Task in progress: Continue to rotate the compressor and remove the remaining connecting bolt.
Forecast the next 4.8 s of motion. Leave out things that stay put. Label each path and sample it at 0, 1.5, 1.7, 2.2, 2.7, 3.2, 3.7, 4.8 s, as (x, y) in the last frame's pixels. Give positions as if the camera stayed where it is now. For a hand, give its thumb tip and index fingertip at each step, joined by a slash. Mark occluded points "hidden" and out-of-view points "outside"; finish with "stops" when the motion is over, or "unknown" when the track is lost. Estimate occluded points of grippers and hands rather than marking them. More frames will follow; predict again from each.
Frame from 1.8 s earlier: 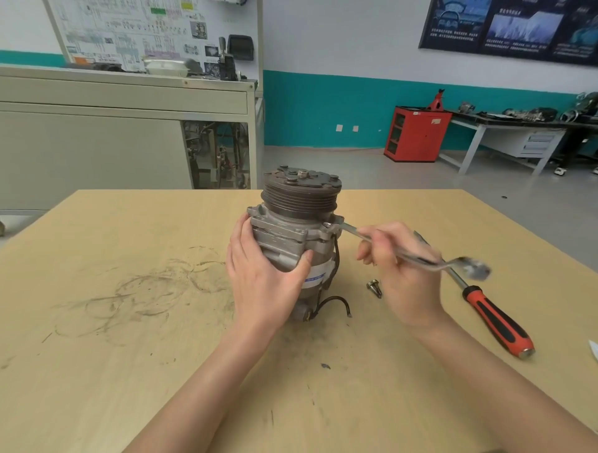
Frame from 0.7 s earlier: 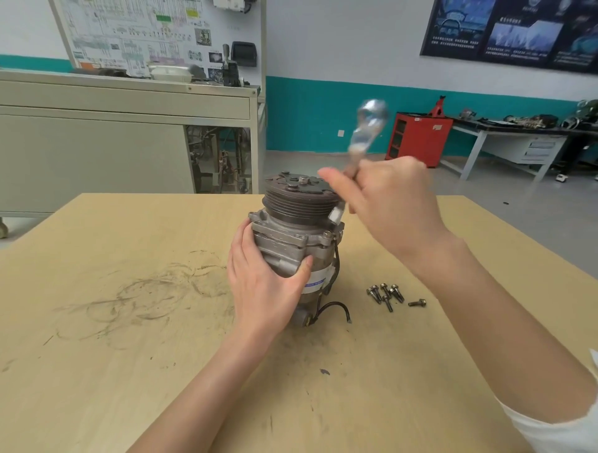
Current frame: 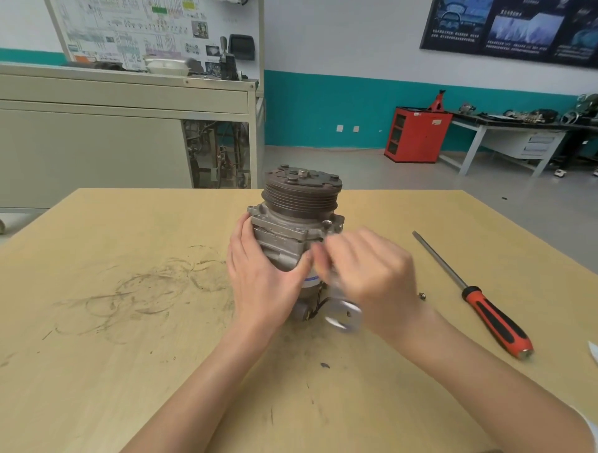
silver offset ring wrench: (332, 276) (367, 260) (381, 262) (404, 249) (410, 234) (398, 221) (361, 206) (245, 223)
left hand: (305, 242)/(248, 213) (310, 247)/(249, 213) (309, 250)/(250, 214) (310, 249)/(250, 213) (309, 248)/(250, 213) (309, 249)/(250, 214) (308, 251)/(250, 214) (290, 245)/(262, 231)
right hand: (319, 231)/(333, 255) (330, 235)/(327, 253) (351, 234)/(333, 231) (373, 223)/(357, 214) (374, 195)/(356, 218) (376, 212)/(361, 215) (364, 192)/(343, 203) (256, 210)/(261, 227)

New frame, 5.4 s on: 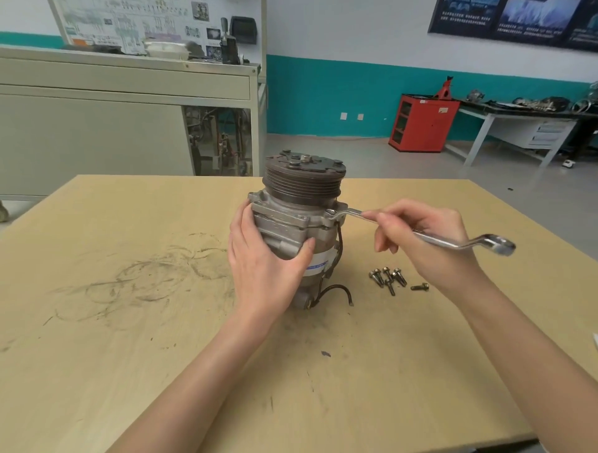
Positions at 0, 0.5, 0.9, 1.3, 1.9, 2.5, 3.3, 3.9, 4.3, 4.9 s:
silver offset ring wrench: (418, 235) (363, 201) (410, 175) (343, 178) (296, 259) (369, 197) (408, 177) (352, 225) (412, 217) (375, 192)
left hand: (309, 238)/(249, 200) (308, 239)/(249, 200) (312, 238)/(250, 199) (309, 237)/(249, 199) (300, 225)/(247, 200) (311, 239)/(251, 200) stops
right hand: (375, 215)/(361, 224) (362, 193)/(345, 196) (389, 155)/(374, 180) (310, 168)/(335, 192) (306, 219)/(317, 238) (360, 188)/(349, 189) (361, 159)/(363, 194) (323, 199)/(336, 221) (380, 211)/(370, 211) (372, 181)/(359, 191)

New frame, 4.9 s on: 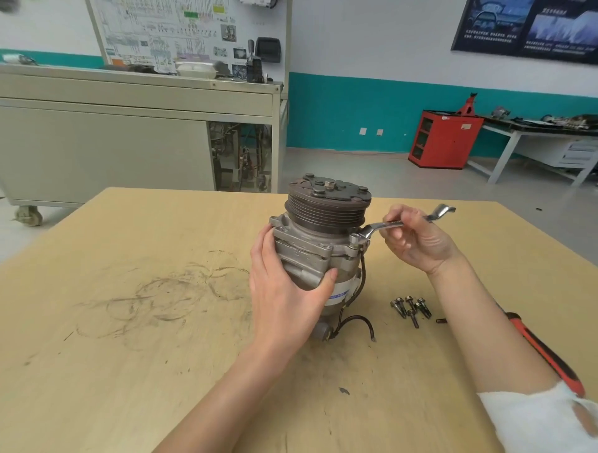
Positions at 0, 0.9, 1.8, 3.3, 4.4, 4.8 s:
silver offset ring wrench: (402, 222) (386, 259) (384, 225) (418, 231) (389, 263) (408, 275)
right hand: (399, 211)/(384, 219) (359, 230)/(378, 261) (387, 218)/(370, 218) (399, 222)/(393, 223) (356, 226)/(379, 263) (371, 243)/(374, 268)

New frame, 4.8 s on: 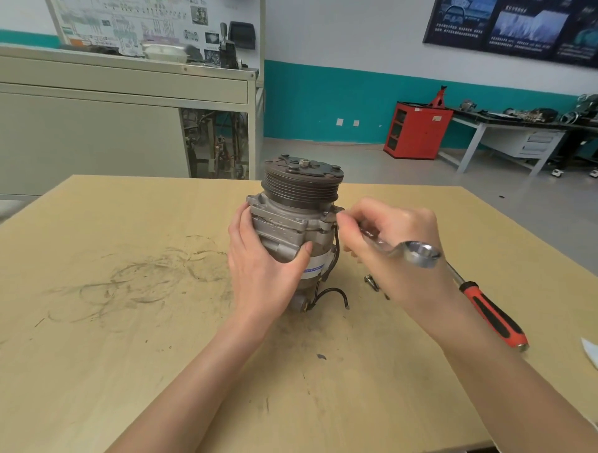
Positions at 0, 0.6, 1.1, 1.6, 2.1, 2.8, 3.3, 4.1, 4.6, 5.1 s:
silver offset ring wrench: (376, 241) (363, 202) (393, 181) (358, 252) (375, 202) (400, 175) (375, 218) (377, 205) (397, 228) (366, 232)
right hand: (342, 214)/(345, 237) (359, 193)/(345, 196) (351, 167)/(356, 200) (333, 223)/(341, 243) (366, 198)/(354, 199) (361, 174)/(361, 195) (340, 191)/(347, 220) (370, 196)/(357, 200) (362, 205)/(359, 229) (333, 200)/(343, 229)

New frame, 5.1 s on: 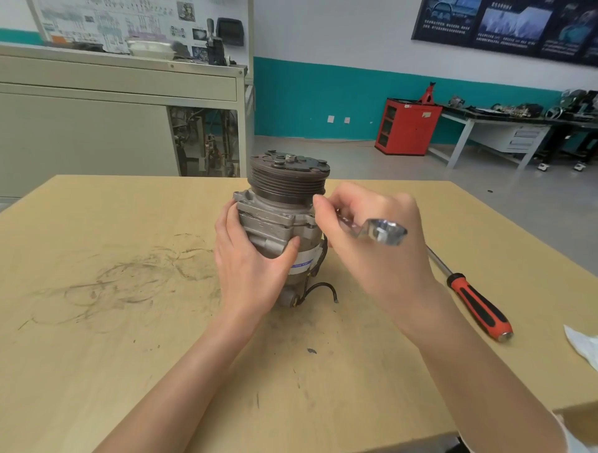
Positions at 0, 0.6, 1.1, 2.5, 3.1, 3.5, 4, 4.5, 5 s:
silver offset ring wrench: (351, 225) (325, 234) (376, 202) (347, 252) (376, 247) (400, 223) (357, 195) (431, 169) (334, 235)
right hand: (319, 194)/(329, 223) (309, 205)/(316, 226) (359, 195)/(351, 194) (321, 219)/(328, 235) (337, 218)/(335, 228) (361, 214)/(353, 213) (353, 193)/(339, 193) (392, 154)/(380, 168) (310, 208)/(324, 218)

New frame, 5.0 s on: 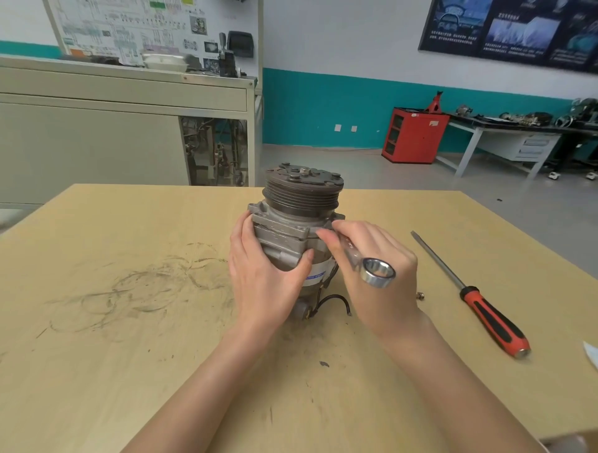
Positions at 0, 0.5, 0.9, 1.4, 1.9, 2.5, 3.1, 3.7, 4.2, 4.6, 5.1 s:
silver offset ring wrench: (349, 249) (361, 251) (402, 222) (379, 197) (370, 219) (407, 224) (391, 196) (345, 226) (422, 167) (400, 216) (409, 236)
right hand: (326, 223)/(338, 232) (336, 223)/(340, 228) (381, 212)/(370, 214) (379, 183)/(363, 193) (335, 207)/(339, 210) (387, 210)/(369, 216) (395, 174)/(379, 195) (321, 216)/(324, 217) (381, 158)/(377, 193) (354, 205)/(352, 212) (368, 223)/(359, 220)

